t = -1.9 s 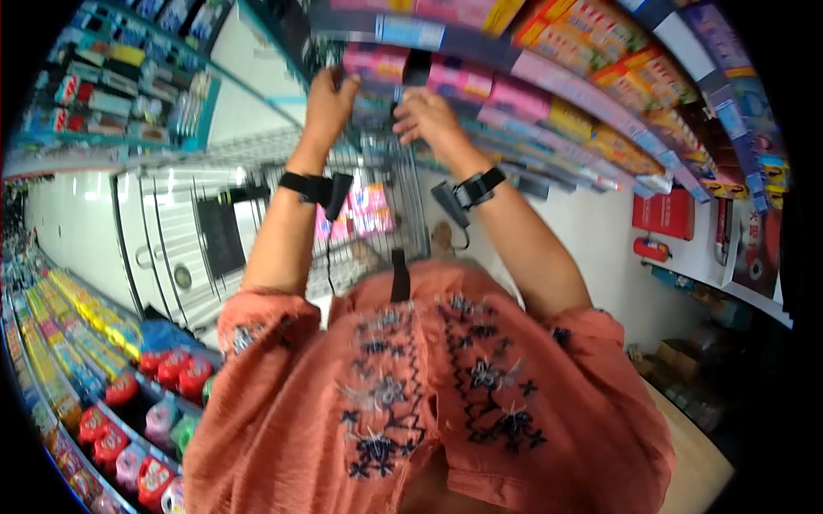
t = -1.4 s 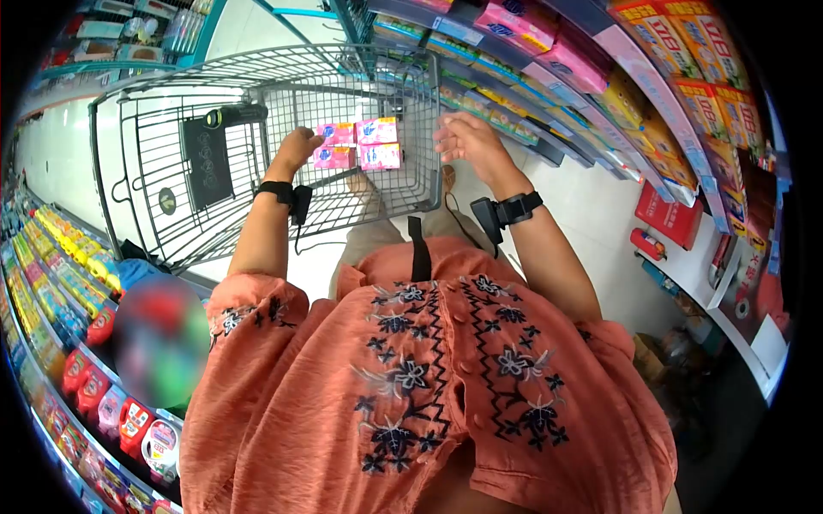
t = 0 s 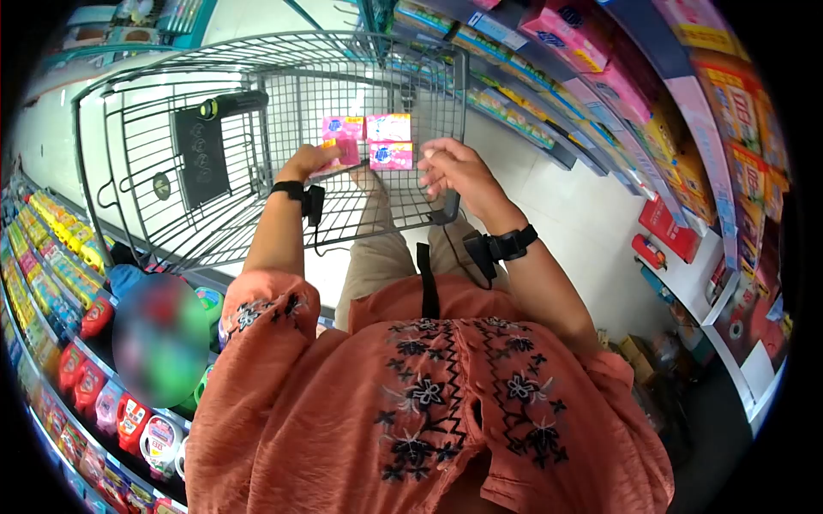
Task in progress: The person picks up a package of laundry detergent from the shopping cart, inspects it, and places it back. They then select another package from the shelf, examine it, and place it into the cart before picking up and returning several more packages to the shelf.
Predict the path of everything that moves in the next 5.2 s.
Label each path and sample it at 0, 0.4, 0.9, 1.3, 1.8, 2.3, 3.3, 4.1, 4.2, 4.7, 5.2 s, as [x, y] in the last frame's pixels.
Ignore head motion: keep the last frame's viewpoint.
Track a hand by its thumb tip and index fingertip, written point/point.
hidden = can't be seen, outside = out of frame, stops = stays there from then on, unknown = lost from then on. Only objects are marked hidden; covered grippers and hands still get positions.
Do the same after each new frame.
pink laundry soap pack: [338, 155] [365, 242] [529, 299] [568, 296] [529, 280] [485, 291] [461, 256] [502, 151] [525, 140] [618, 82] [614, 61]
left hand: [343, 152]/[326, 166] [330, 154]/[346, 153] [364, 160]/[381, 109] [412, 149]/[425, 116] [375, 122]/[416, 118] [338, 121]/[390, 114] [315, 110]/[382, 87] [406, 107]/[417, 51] [446, 101]/[440, 49] [592, 69]/[579, 42] [612, 41]/[589, 19]
right hand: [430, 152]/[422, 151] [377, 203]/[366, 109] [530, 127]/[482, 95] [578, 135]/[511, 106] [568, 142]/[491, 118] [504, 244]/[492, 119] [468, 261]/[485, 101] [502, 174]/[522, 83] [519, 165]/[546, 79] [591, 111]/[622, 70] [616, 73]/[617, 54]

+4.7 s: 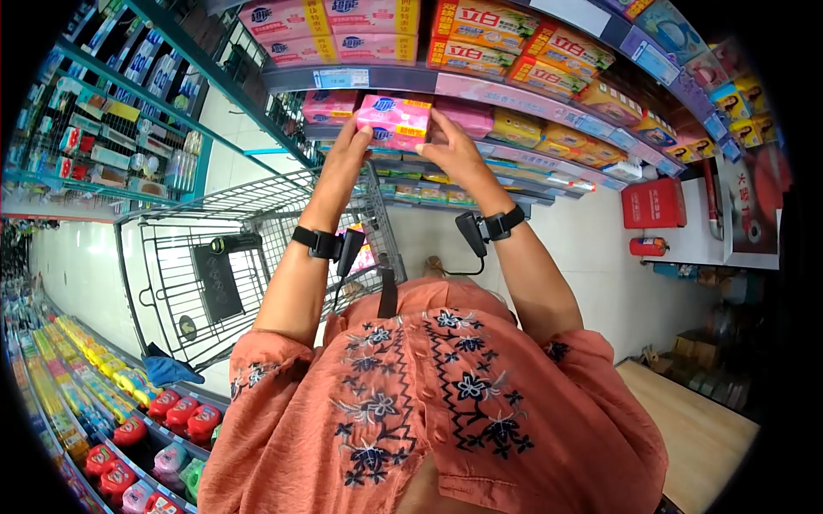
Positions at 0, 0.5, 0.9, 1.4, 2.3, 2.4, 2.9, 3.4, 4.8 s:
pink laundry soap pack: [393, 121] [406, 109] [406, 108] [404, 106] stops
pink laundry soap pack: [316, 247] [316, 247] [316, 247] [316, 247] [316, 247] [316, 247] [321, 246] [310, 246] [303, 265]
left hand: [369, 126]/[374, 116] [389, 101]/[384, 96] [391, 103]/[383, 93] [390, 103]/[380, 95] [306, 253]/[291, 245] [307, 256]/[295, 241] [317, 246]/[315, 233] [312, 247]/[304, 246] [279, 268]/[294, 266]
right hand: [416, 147]/[429, 108] [428, 113]/[432, 100] [431, 107]/[433, 99] [429, 115]/[431, 104] [369, 225]/[368, 225] [367, 229]/[366, 230] [361, 238]/[359, 242] [355, 234]/[354, 238] [309, 243]/[316, 253]

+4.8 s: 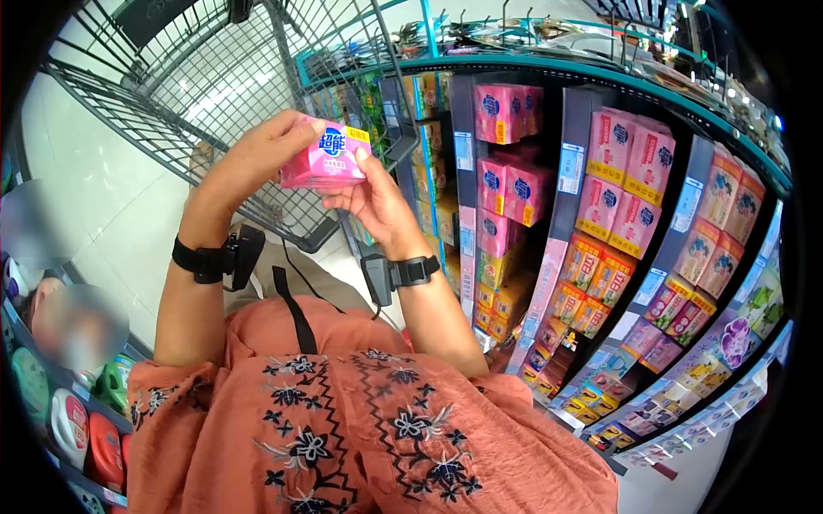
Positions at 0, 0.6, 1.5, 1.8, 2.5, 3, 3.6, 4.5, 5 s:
pink laundry soap pack: [327, 154] [395, 154] [514, 212] [513, 212] [492, 196] [476, 198] [476, 193] [483, 181] [486, 181]
left hand: [318, 124]/[318, 139] [382, 123]/[354, 109] [531, 209]/[518, 160] [532, 205]/[518, 165] [515, 169]/[491, 164] [498, 156]/[459, 166] [502, 170]/[468, 165] [483, 172]/[486, 142] [501, 172]/[501, 144]
right hand: [365, 150]/[335, 154] [432, 177]/[405, 154] [517, 257]/[523, 209] [518, 255]/[523, 208] [520, 241]/[499, 200] [527, 234]/[477, 212] [507, 226]/[479, 208] [492, 238]/[511, 196] [483, 219]/[527, 204]

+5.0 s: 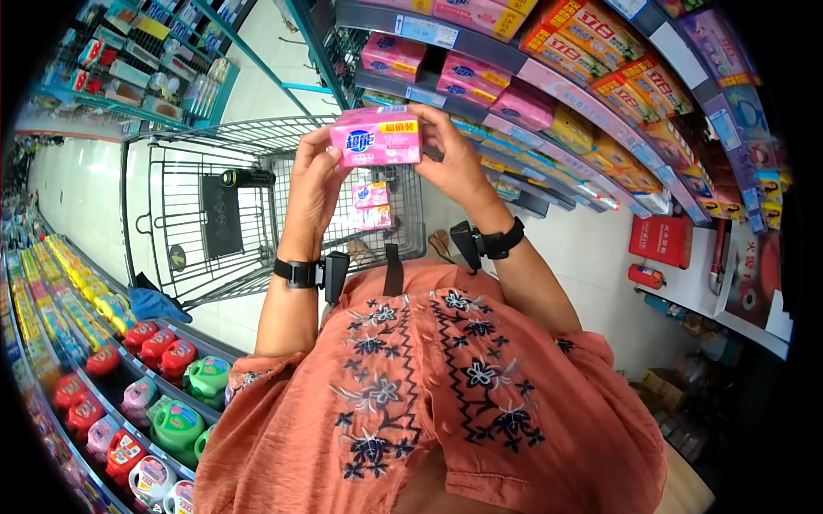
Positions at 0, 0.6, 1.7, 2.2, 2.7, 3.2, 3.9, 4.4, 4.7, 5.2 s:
pink laundry soap pack: [375, 137] [384, 114] [395, 52] stops
pink laundry soap pack: [370, 194] [370, 194] [370, 194] [370, 194] [370, 194] [370, 194] [374, 192] [364, 171] [361, 165] [380, 156]
left hand: [335, 148]/[335, 126] [347, 115]/[349, 102] [374, 37]/[372, 40] [374, 34]/[370, 35] [347, 133]/[341, 134] [362, 192]/[341, 185] [388, 187]/[358, 182] [358, 164]/[352, 170] [346, 159]/[355, 158] [327, 157]/[328, 145]
right hand: [407, 154]/[412, 108] [412, 145]/[424, 98] [411, 75]/[426, 53] [409, 74]/[428, 46] [413, 151]/[418, 141] [412, 190]/[410, 186] [420, 204]/[416, 202] [411, 179]/[409, 170] [377, 161]/[375, 143] [407, 129]/[396, 132]

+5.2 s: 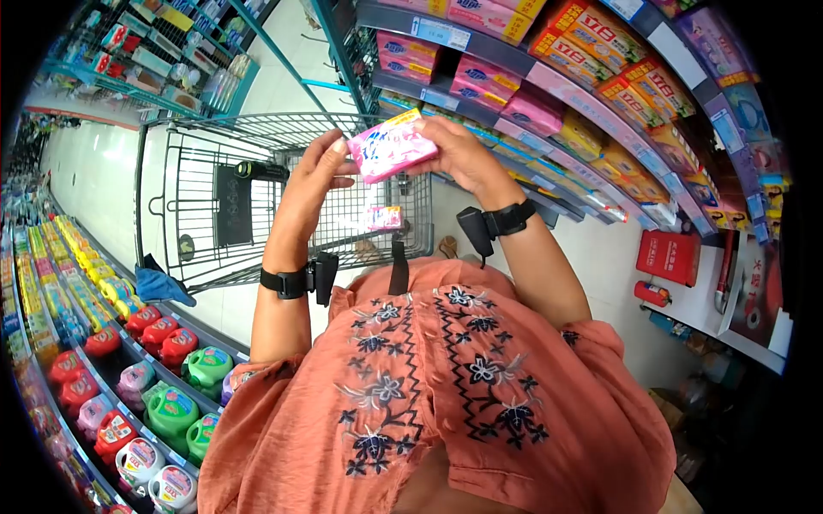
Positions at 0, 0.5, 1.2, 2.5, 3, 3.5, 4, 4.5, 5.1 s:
pink laundry soap pack: [392, 146] [393, 143] [399, 145] [407, 135] [474, 113] [497, 92] [498, 86] [499, 80] [490, 80]
left hand: [341, 143]/[343, 136] [355, 140]/[372, 154] [372, 172]/[360, 127] [372, 147]/[365, 114] [443, 93]/[448, 99] [472, 72]/[455, 60] [475, 64]/[480, 68] [482, 53]/[480, 61] [487, 83]/[475, 68]
right hand: [419, 123]/[409, 127] [427, 115]/[402, 120] [434, 144]/[418, 112] [437, 156]/[442, 101] [501, 123]/[496, 114] [520, 102]/[519, 97] [520, 91]/[519, 91] [522, 81]/[516, 81] [513, 84]/[512, 88]

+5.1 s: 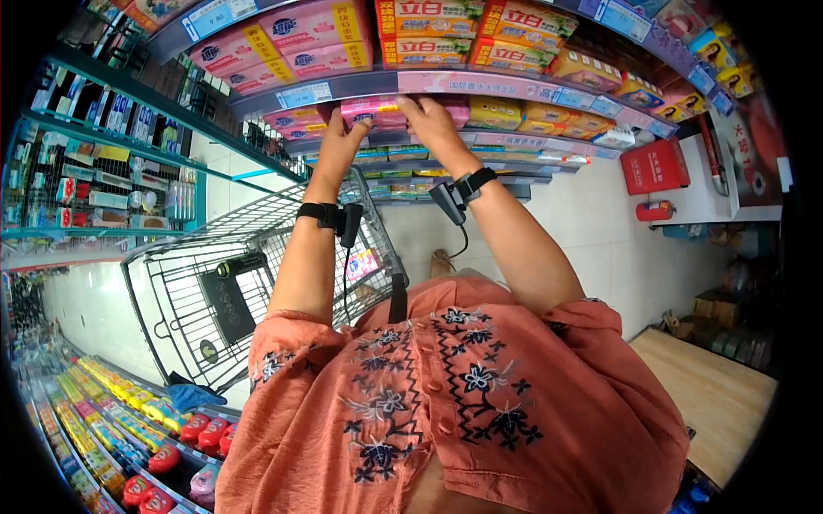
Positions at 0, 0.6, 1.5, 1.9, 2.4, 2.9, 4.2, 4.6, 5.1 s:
pink laundry soap pack: [361, 265] [361, 265] [361, 265] [361, 265] [361, 265] [361, 265] [364, 260] [341, 246] [285, 243]
left hand: [368, 116]/[357, 104] [370, 111]/[357, 106] [367, 112]/[353, 113] [366, 115]/[350, 114] [324, 170]/[312, 162] [308, 198]/[308, 195] [367, 274]/[358, 254] [342, 242]/[348, 243] [268, 235]/[298, 223]
right hand: [396, 101]/[403, 102] [397, 109]/[402, 101] [401, 111]/[411, 103] [405, 112]/[413, 102] [437, 143]/[435, 131] [414, 163]/[411, 163] [372, 237]/[370, 242] [370, 232]/[369, 239] [315, 204]/[316, 216]

